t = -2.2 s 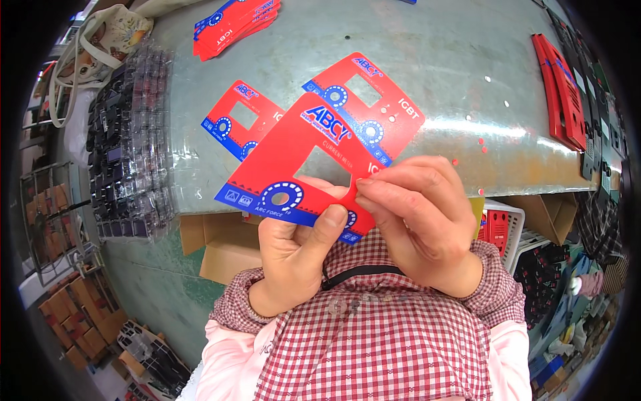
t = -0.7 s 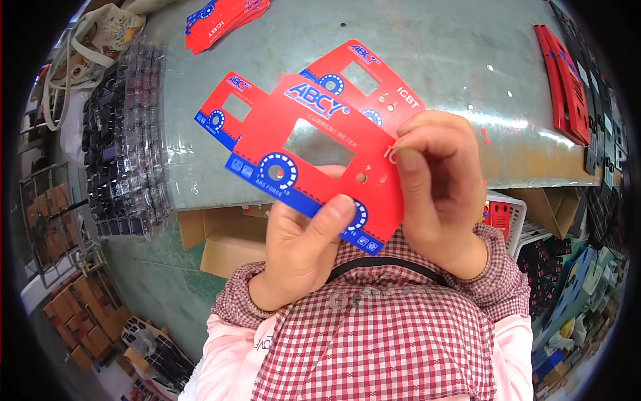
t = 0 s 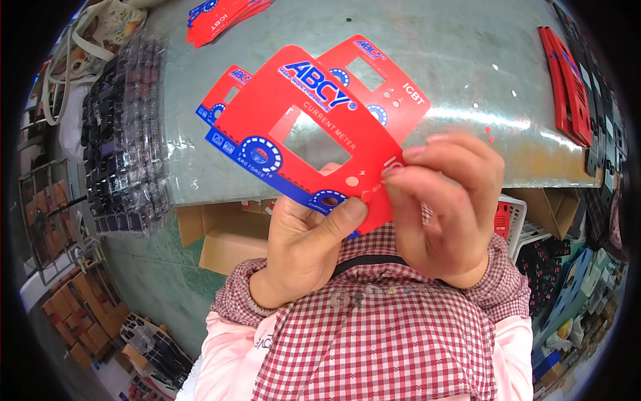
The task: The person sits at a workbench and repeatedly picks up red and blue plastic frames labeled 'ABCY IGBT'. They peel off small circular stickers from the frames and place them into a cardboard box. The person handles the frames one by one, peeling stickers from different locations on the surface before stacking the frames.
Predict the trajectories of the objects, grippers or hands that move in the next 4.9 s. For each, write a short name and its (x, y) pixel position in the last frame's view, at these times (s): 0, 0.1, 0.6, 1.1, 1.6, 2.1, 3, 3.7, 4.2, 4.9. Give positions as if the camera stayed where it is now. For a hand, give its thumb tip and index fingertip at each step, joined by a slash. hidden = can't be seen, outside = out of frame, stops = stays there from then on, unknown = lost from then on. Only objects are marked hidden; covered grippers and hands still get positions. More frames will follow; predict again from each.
red and blue ABCY panel: (306, 140) (302, 137) (313, 133) (397, 169) (353, 74) (375, 82) (377, 92) stops
red and blue ABCY panel: (224, 96) (224, 96) (224, 96) (224, 96) (224, 96) (224, 96) (243, 128) (299, 157) (281, 148) (235, 204)
left hand: (355, 204)/(356, 164) (351, 200)/(350, 162) (350, 191)/(357, 154) (363, 152)/(370, 116) (383, 110)/(375, 93) (396, 125)/(399, 114) (234, 153)/(214, 106) (277, 199)/(258, 128) (243, 173)/(241, 142) (227, 222)/(167, 168)
right hand: (392, 176)/(401, 168) (387, 184)/(394, 171) (382, 171)/(393, 167) (436, 138)/(437, 139) (437, 155)/(443, 137) (421, 157)/(433, 151) (358, 184)/(359, 189) (324, 226)/(323, 227) (296, 226)/(303, 220) (326, 235)/(323, 235)

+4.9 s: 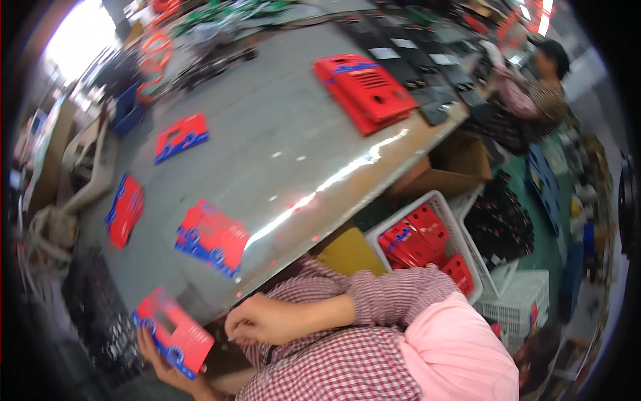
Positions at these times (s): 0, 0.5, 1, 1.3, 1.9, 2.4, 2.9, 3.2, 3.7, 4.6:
red and blue ABCY panel: (173, 332) (195, 318) (198, 319) (201, 320) (194, 314) (202, 316) (202, 316) (204, 323) (196, 313) (206, 304)
left hand: (179, 345)/(138, 326) (192, 330)/(156, 318) (220, 326)/(215, 311) (221, 332)/(224, 302) (217, 324)/(217, 309) (225, 328)/(217, 313) (217, 325)/(215, 307) (226, 322)/(225, 299) (214, 322)/(210, 299) (220, 308)/(219, 289)
right hand: (236, 333)/(236, 334) (242, 311)/(235, 299) (219, 307)/(210, 282) (222, 311)/(210, 288) (234, 317)/(214, 307) (230, 310)/(217, 303) (225, 297)/(218, 293) (221, 299)/(213, 298) (232, 313)/(215, 304) (232, 294)/(224, 284)

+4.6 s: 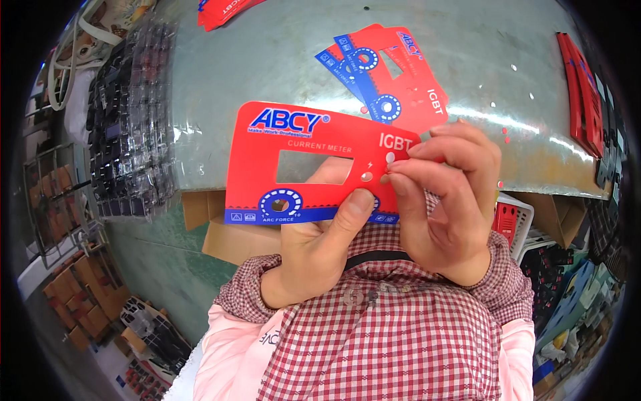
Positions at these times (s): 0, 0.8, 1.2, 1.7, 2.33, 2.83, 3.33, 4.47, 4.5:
red and blue ABCY panel: (320, 166) (388, 85) (388, 85) (388, 85) (384, 81) (376, 74) (358, 66) outside outside
left hand: (363, 195)/(373, 162) (333, 218)/(329, 183) (232, 221)/(226, 207) (250, 223)/(240, 206) (398, 148)/(350, 84) (377, 146)/(336, 83) (336, 142)/(284, 84) outside outside
right hand: (389, 181)/(404, 166) (335, 208)/(317, 214) (266, 241)/(264, 235) (298, 240)/(287, 232) (414, 78)/(430, 57) (402, 73)/(410, 52) (395, 71)/(387, 55) outside unknown

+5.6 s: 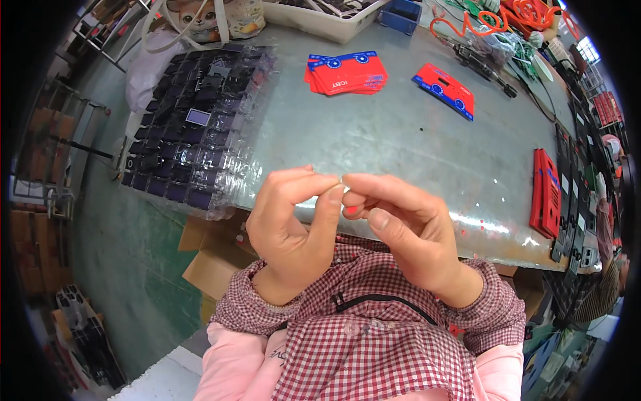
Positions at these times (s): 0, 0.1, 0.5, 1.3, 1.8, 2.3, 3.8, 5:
stack of red and blue ABCY panels: (347, 73) (347, 73) (347, 73) (347, 73) (347, 73) (346, 79) (366, 132) (387, 158)
left hand: (332, 186)/(327, 179) (333, 191)/(328, 182) (366, 209)/(366, 196) (256, 252)/(254, 257) (254, 265)/(252, 265) (251, 274)/(245, 265) (259, 265)/(250, 259) (286, 254)/(281, 240)
right hand: (376, 216)/(359, 165) (389, 213)/(380, 150) (421, 219)/(425, 142) (396, 226)/(388, 218) (371, 87)/(374, 74) (354, 82)/(363, 56) (389, 138)/(390, 131) (389, 168)/(384, 164)

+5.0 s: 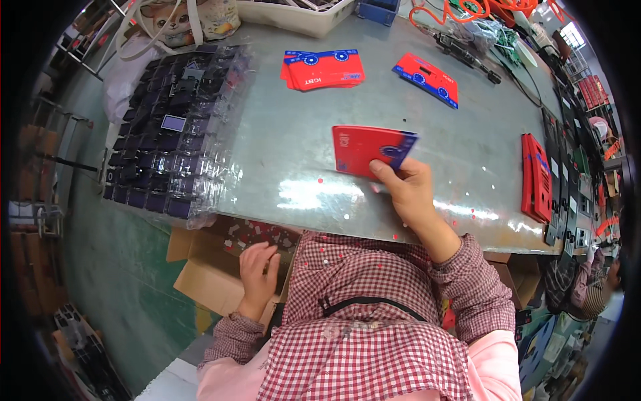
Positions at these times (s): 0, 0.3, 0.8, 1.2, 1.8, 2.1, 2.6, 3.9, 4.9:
stack of red and blue ABCY panels: (373, 151) (368, 171) (382, 162) (391, 174) (317, 230) (277, 252) (246, 268) (236, 271) (246, 268)
left hand: (274, 256)/(268, 242) (346, 157)/(331, 118) (384, 131)/(386, 125) (351, 209)/(343, 162) (306, 221)/(327, 209) (268, 254)/(281, 240) (228, 273)/(240, 253) (273, 291)/(262, 281) (216, 283)/(232, 243)
right hand: (375, 162)/(369, 157) (367, 180)/(362, 169) (361, 178)/(358, 166) (380, 185)/(370, 165) (315, 252)/(310, 243) (279, 267)/(280, 264) (264, 278)/(266, 276) (255, 282)/(253, 277) (278, 285)/(272, 269)

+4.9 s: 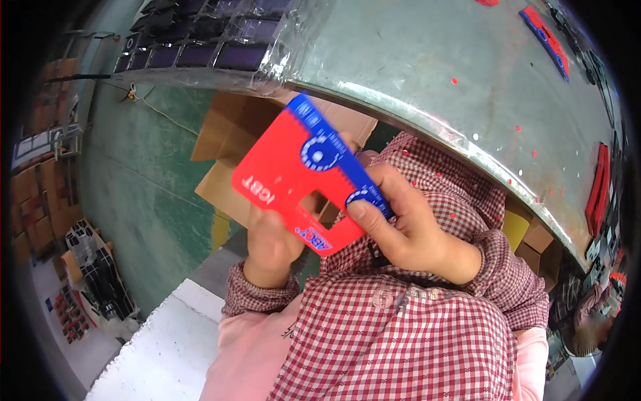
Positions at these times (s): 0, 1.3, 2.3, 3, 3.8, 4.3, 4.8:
stack of red and blue ABCY panels: (311, 174) (439, 155) (364, 194) (324, 199) (312, 163) (312, 167) (336, 167)
left hand: (264, 193)/(295, 135) (445, 157)/(428, 47) (347, 177)/(357, 158) (308, 189)/(315, 169) (300, 189)/(303, 170) (305, 187)/(305, 172) (294, 180)/(293, 182)
right hand: (356, 207)/(350, 182) (487, 163)/(477, 151) (364, 198)/(362, 195) (325, 202)/(334, 203) (303, 164)/(302, 169) (303, 170)/(303, 163) (329, 170)/(325, 171)

